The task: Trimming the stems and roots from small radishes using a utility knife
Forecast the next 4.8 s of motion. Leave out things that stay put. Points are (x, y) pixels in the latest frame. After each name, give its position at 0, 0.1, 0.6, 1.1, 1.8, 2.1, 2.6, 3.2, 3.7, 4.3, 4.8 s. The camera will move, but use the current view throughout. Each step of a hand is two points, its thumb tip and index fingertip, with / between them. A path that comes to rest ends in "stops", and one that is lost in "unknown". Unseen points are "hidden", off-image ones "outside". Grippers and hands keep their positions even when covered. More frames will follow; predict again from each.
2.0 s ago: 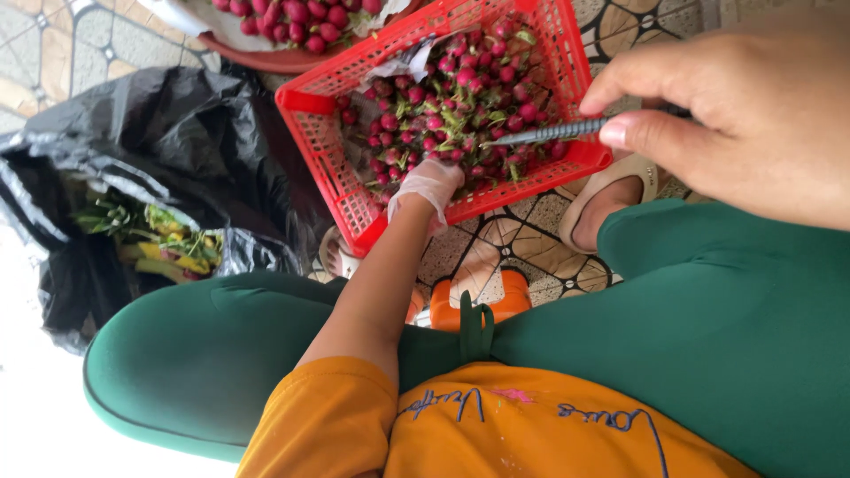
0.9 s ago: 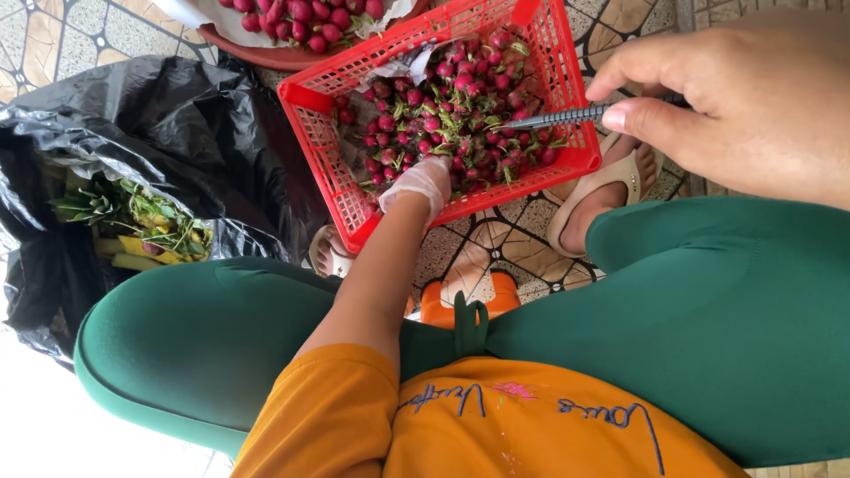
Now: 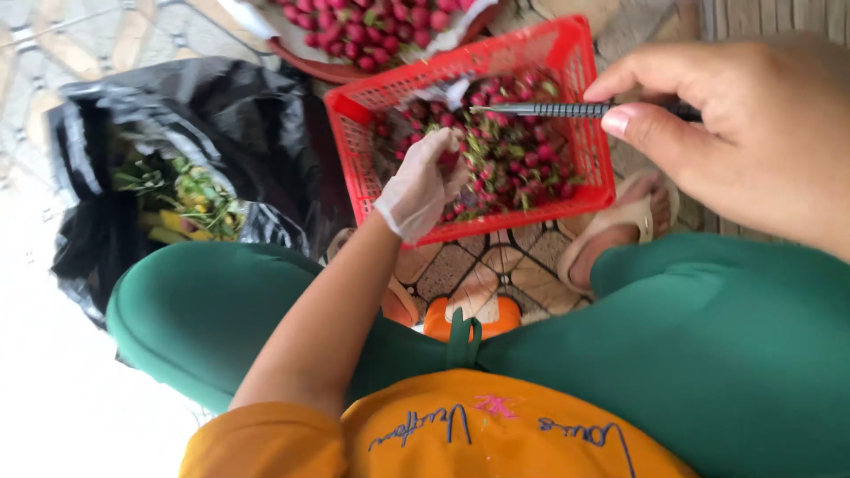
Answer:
black utility knife: (587, 110) (564, 103) (589, 108) (499, 73) (470, 114) (469, 114) (480, 100) (481, 110) (478, 105) (464, 122) (493, 92)
small red radish: (448, 157) (432, 146) (411, 102) (411, 101) (352, 111) (348, 112) (362, 113) (360, 104) (365, 113) (370, 117) (370, 120)
left hand: (455, 145)/(450, 151) (434, 122)/(444, 122) (426, 152)/(426, 87) (436, 119)/(417, 66) (354, 126)/(370, 68) (355, 132)/(365, 77) (355, 139)/(375, 66) (345, 124)/(376, 68) (369, 132)/(373, 76) (393, 133)/(385, 74) (390, 140)/(386, 74)
right hand: (614, 121)/(597, 112) (605, 117)/(579, 100) (619, 166)/(601, 91) (524, 113)/(507, 49) (498, 144)/(484, 99) (500, 146)/(486, 96) (511, 133)/(498, 88) (509, 139)/(494, 102) (511, 132)/(494, 96) (491, 152)/(478, 101) (513, 138)/(508, 80)

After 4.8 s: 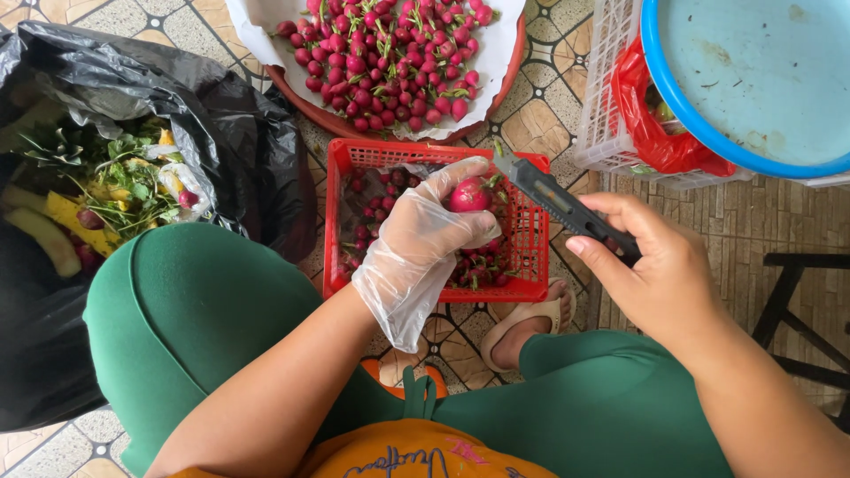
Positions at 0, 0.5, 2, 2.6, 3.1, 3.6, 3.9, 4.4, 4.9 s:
black utility knife: (568, 208) (547, 230) (549, 225) (559, 217) (550, 225) stops
small red radish: (469, 197) (466, 189) (462, 190) (472, 193) (471, 194) (474, 195) (477, 196) (483, 197) (489, 205)
left hand: (492, 219)/(489, 167) (485, 208)/(478, 161) (488, 212)/(474, 157) (484, 214)/(486, 165) (485, 212)/(484, 166) (487, 213)/(492, 170) (487, 212)/(492, 170) (489, 216)/(496, 173) (492, 223)/(505, 179)
right hand: (576, 244)/(583, 205) (578, 255)/(565, 230) (573, 253)/(565, 229) (582, 245)/(574, 222) (576, 252)/(567, 227) (578, 253)/(567, 229) stops

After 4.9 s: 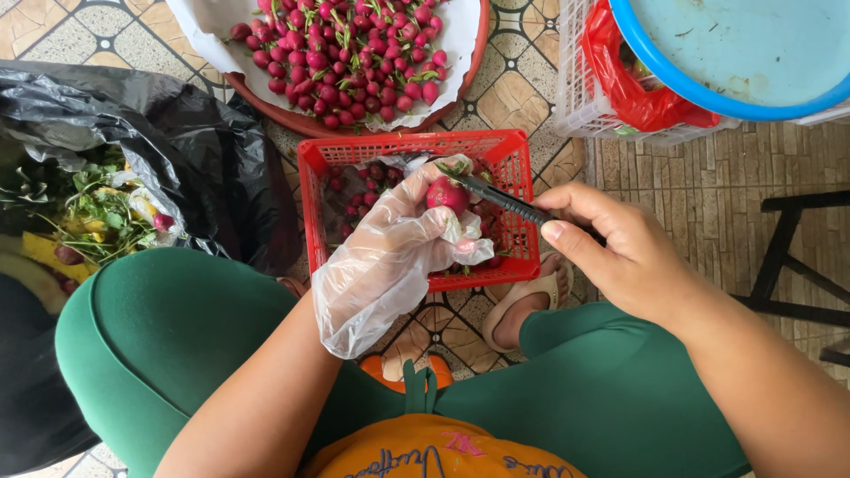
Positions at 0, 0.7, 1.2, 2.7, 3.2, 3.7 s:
black utility knife: (521, 208) (535, 210) (532, 218) (546, 191) (560, 185) (565, 189)
left hand: (449, 216)/(461, 167) (434, 217)/(455, 175) (438, 205)/(465, 175) (468, 214)/(447, 143) (457, 200)/(449, 156) (441, 177)/(436, 156)
right hand: (551, 229)/(534, 215) (571, 228)/(550, 218) (565, 238)/(543, 221) (572, 217)/(560, 192) (585, 211)/(573, 187) (590, 213)/(579, 185)

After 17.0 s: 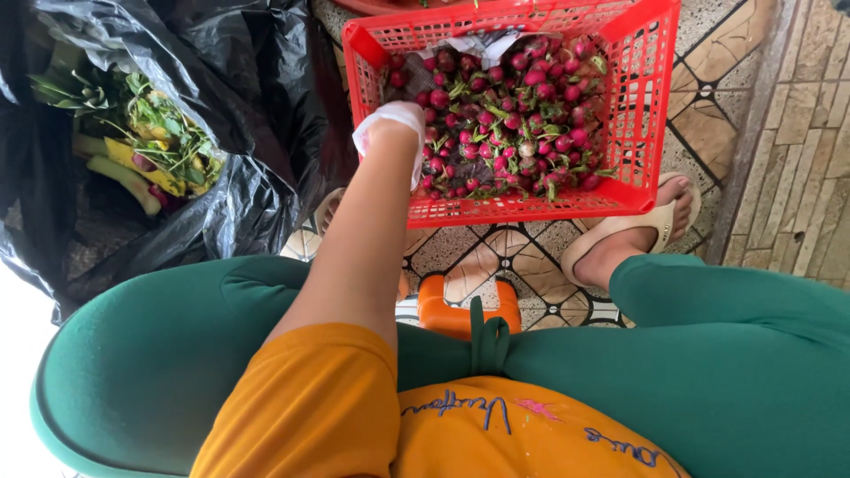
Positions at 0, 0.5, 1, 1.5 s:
left hand: (419, 146)/(412, 144) (425, 172)/(416, 167) (419, 219)/(412, 187) (482, 183)/(482, 188)

